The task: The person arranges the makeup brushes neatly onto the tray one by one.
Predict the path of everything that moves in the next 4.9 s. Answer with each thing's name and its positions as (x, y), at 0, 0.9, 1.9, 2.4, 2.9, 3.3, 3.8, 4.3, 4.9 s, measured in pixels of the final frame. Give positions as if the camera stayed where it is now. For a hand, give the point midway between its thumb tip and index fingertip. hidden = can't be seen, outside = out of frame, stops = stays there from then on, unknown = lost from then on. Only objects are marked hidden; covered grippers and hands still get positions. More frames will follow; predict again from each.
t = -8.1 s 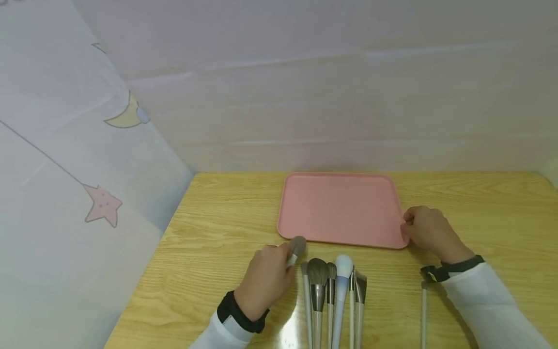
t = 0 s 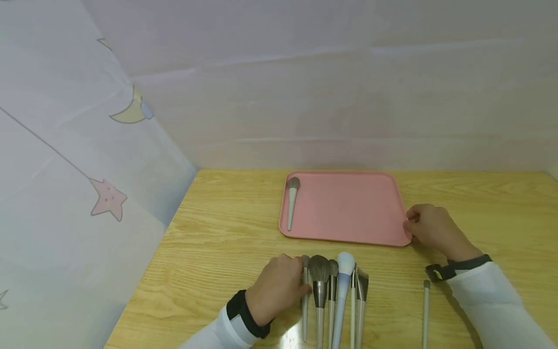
small white brush with gray bristles: (305, 297) (295, 268) (295, 268) (296, 264) (294, 265) (294, 266) (293, 264) (304, 245) (308, 227)
left hand: (312, 286) (295, 274) (295, 272) (294, 271) (291, 273) (290, 273) (292, 269) (307, 249) (310, 233)

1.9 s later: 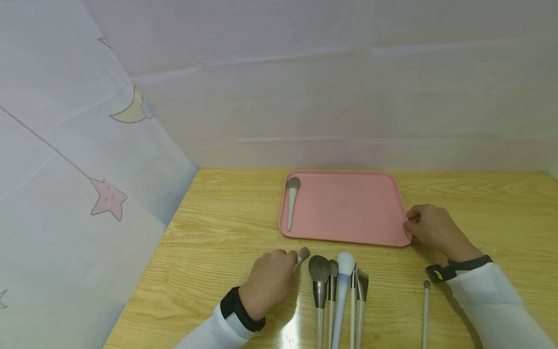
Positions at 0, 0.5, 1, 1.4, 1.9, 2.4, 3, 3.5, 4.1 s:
small white brush with gray bristles: (295, 268) (296, 264) (294, 266) (294, 266) (293, 264) (304, 245) (308, 227) (309, 211) hidden
left hand: (295, 272) (294, 271) (291, 273) (290, 273) (292, 269) (307, 249) (310, 233) (310, 219) unknown

